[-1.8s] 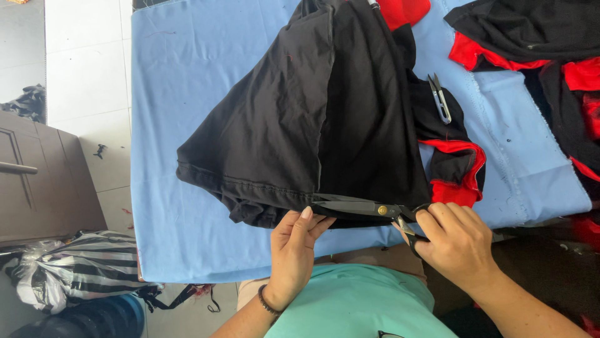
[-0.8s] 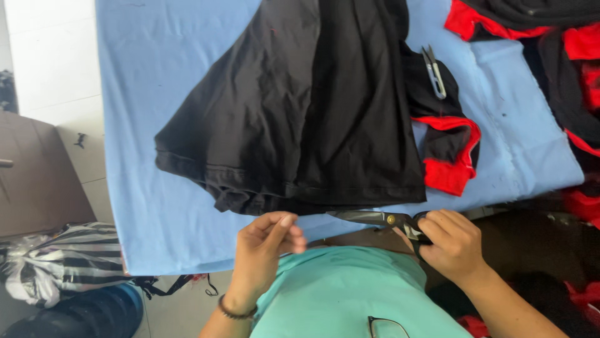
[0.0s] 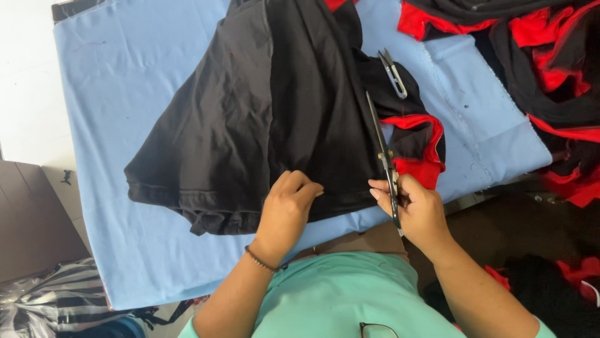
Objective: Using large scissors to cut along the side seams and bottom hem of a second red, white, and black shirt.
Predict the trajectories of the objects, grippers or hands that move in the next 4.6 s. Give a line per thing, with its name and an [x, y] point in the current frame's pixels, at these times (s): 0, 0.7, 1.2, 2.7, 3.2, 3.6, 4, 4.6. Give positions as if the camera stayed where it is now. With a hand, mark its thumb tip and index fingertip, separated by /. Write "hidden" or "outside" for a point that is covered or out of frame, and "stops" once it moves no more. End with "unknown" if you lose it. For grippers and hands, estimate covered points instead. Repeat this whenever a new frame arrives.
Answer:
large black tailor scissors: [386, 160] [433, 145] [394, 173] [431, 164] [384, 206] [382, 205] [378, 206] [372, 207]
black shirt with red and white trim: [286, 117] [284, 126] [286, 122] [269, 111] [275, 108] stops
left hand: [319, 187]/[318, 189] [223, 247]/[229, 243] [256, 209]/[268, 206] [279, 179]/[279, 194] [318, 197]/[313, 195] [323, 199]/[317, 204] [327, 203]/[319, 201] [322, 202]/[316, 197]
right hand: [372, 191]/[382, 191] [402, 185]/[414, 187] [394, 197]/[407, 195] [393, 216]/[411, 208] [383, 241]/[424, 227] [384, 239]/[423, 227] [378, 244]/[421, 230] [374, 242]/[412, 231]

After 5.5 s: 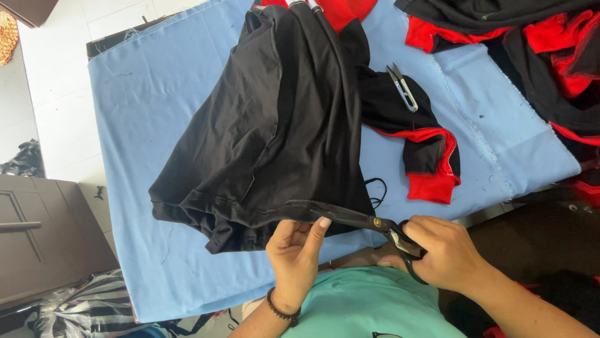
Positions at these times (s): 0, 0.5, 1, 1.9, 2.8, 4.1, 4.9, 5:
large black tailor scissors: [378, 223] [372, 225] [364, 227] [355, 230] [349, 229] [337, 203] [355, 221] [356, 221]
left hand: [326, 222]/[318, 223] [319, 222]/[314, 220] [310, 226]/[308, 222] [300, 231]/[298, 227] [294, 232]/[291, 228] [286, 226]/[291, 231] [289, 233]/[281, 227] [290, 233]/[281, 227]
right hand: [380, 263]/[417, 244] [376, 263]/[412, 247] [370, 268]/[403, 247] [361, 271]/[393, 249] [356, 270]/[386, 247] [328, 233]/[337, 230] [365, 254]/[395, 237] [367, 253]/[396, 237]

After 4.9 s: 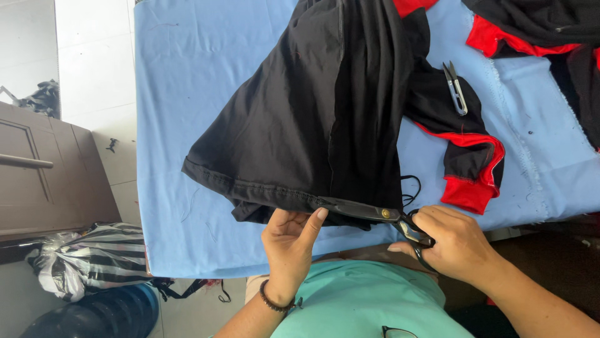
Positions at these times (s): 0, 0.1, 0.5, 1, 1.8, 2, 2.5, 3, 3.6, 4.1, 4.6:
large black tailor scissors: [385, 214] [386, 215] [384, 215] [379, 214] [369, 211] [370, 213] [365, 212] [363, 211] [358, 211] stops
left hand: [322, 213]/[314, 205] [323, 213]/[314, 206] [324, 215]/[317, 213] [316, 212]/[315, 213] [317, 213]/[312, 210] [308, 210]/[307, 207] [302, 209]/[303, 216] [310, 211]/[305, 203] [306, 212]/[302, 203] [308, 212]/[302, 203] [302, 212]/[297, 201]
right hand: [390, 248]/[425, 236] [392, 247]/[426, 237] [391, 252]/[422, 235] [385, 250]/[419, 236] [377, 246]/[412, 234] [376, 251]/[411, 234] [373, 250]/[406, 232] [369, 251]/[401, 230] [365, 248]/[399, 232] stops

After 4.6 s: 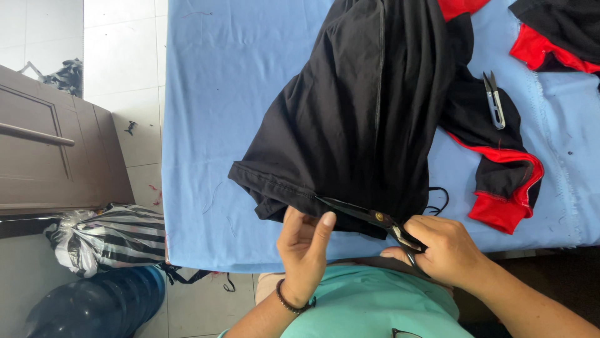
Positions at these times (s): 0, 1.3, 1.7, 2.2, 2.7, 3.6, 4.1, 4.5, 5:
left hand: [328, 215]/[324, 204] [326, 214]/[324, 205] [331, 216]/[326, 205] [318, 215]/[318, 204] [319, 215]/[319, 207] [311, 213]/[310, 205] [315, 216]/[316, 210] [323, 217]/[319, 214] [329, 216]/[321, 210]
right hand: [383, 255]/[418, 244] [380, 256]/[415, 244] [380, 258]/[416, 243] [379, 259]/[416, 243] [381, 256]/[417, 244] [377, 257]/[414, 244] [373, 263]/[410, 243] [374, 257]/[410, 243] [376, 256]/[412, 244]

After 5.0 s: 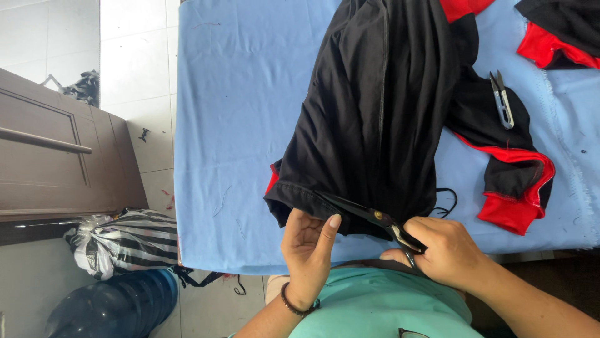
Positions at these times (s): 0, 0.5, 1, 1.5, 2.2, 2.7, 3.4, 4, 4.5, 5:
large black tailor scissors: [378, 215] [408, 173] outside [431, 213] [443, 247] [434, 245] [429, 242] [429, 240] [424, 238] [417, 235]
black shirt with red and white trim: [381, 115] [388, 109] [421, 128] [377, 117] [368, 122] [375, 119] [373, 113] [373, 112] [374, 116] [372, 118]
left hand: [335, 218]/[327, 212] [370, 209]/[356, 208] [290, 172]/[282, 148] [353, 247]/[361, 257] [375, 216]/[369, 219] [384, 225]/[374, 237] [390, 225]/[385, 221] [381, 216]/[381, 205] [385, 223]/[384, 210] [376, 220]/[375, 205]
right hand: [383, 258]/[420, 246] [377, 210]/[395, 204] outside [400, 253]/[421, 255] [430, 296]/[474, 283] [425, 289]/[474, 284] [422, 283]/[467, 283] [420, 282]/[466, 282] [417, 283]/[458, 276] [410, 280]/[452, 273]

